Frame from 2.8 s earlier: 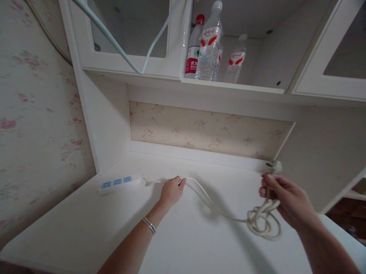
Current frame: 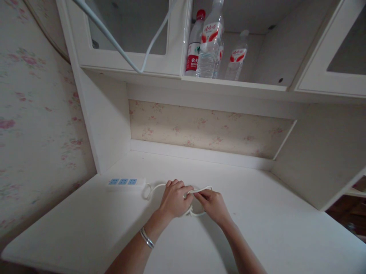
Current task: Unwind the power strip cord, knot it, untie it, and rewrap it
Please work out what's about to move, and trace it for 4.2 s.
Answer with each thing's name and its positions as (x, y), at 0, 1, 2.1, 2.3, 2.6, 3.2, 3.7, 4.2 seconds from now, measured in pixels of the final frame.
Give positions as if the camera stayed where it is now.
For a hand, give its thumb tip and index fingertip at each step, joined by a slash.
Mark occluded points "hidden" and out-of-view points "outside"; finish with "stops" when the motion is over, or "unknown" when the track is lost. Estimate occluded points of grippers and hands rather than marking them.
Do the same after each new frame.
left hand: (190, 194)/(195, 190) (190, 194)/(193, 192) (187, 186)/(185, 192) (186, 184)/(184, 192) (183, 182)/(184, 189) (178, 178)/(173, 185) (172, 173)/(165, 180) (171, 173)/(174, 180)
right hand: (197, 193)/(193, 195) (197, 193)/(193, 196) (202, 192)/(200, 198) (202, 192)/(200, 199) (202, 192)/(200, 198) (213, 194)/(214, 205) (240, 205)/(239, 209) (215, 234)/(212, 230)

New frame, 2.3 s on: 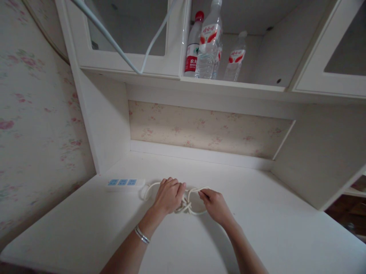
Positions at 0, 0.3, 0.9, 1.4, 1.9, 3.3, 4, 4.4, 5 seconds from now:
white power strip with cord: (126, 184) (126, 184) (124, 185) (125, 183) (126, 185) (126, 185) (126, 186) (128, 186) (140, 184)
left hand: (185, 185)/(183, 192) (182, 182)/(184, 189) (177, 178)/(172, 185) (171, 174)/(165, 181) (170, 173)/(173, 180) (191, 199)/(192, 204) (171, 202)/(172, 202) (175, 180)/(174, 187) (190, 196)/(189, 188)
right hand: (201, 192)/(199, 199) (201, 192)/(199, 198) (212, 195)/(214, 205) (239, 205)/(238, 209) (214, 235)/(211, 230) (189, 177)/(190, 189) (251, 157)/(245, 160) (278, 156)/(272, 161) (177, 166)/(180, 172)

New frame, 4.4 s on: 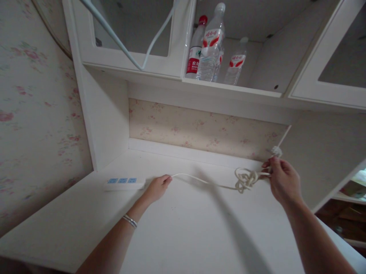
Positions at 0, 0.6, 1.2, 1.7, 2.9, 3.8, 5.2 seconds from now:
white power strip with cord: (125, 183) (137, 181) (139, 182) (139, 181) (142, 182) (142, 176) (128, 195)
left hand: (172, 179)/(171, 186) (186, 195)/(186, 187) (180, 197)/(180, 184) (174, 186)/(175, 178) unknown
right hand: (272, 159)/(266, 164) (175, 165)/(177, 170) (180, 174)/(179, 177) (189, 188)/(182, 179) (212, 172)/(206, 173) (245, 177)/(241, 179) (187, 178)/(188, 179)

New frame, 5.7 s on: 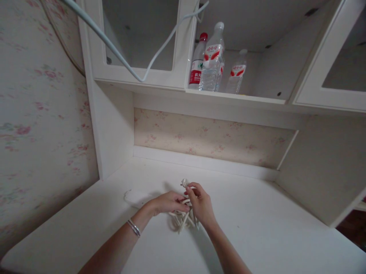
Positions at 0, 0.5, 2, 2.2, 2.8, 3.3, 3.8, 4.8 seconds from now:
white power strip with cord: (139, 200) (150, 197) (145, 202) (140, 203) (134, 204) (133, 203) (133, 204) (122, 192)
left hand: (189, 209)/(187, 212) (164, 221)/(171, 199) (193, 203)/(195, 190) (189, 200)/(191, 192) (186, 200)/(184, 204) (180, 195)/(182, 200) (179, 198)/(182, 204) (167, 182)/(160, 190)
right hand: (189, 188)/(188, 187) (196, 189)/(194, 188) (193, 195)/(190, 187) (192, 198)/(192, 188) (195, 198)/(191, 201) (191, 203)/(187, 206) (183, 205)/(179, 205) (204, 210)/(205, 214)

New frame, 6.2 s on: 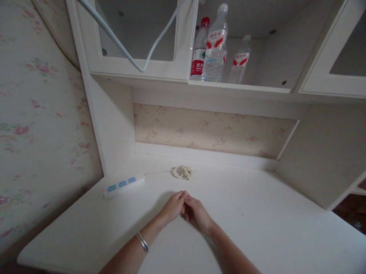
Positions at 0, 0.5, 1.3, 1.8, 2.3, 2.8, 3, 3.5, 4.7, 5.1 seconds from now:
left hand: (186, 191)/(190, 201) (190, 199)/(190, 209) stops

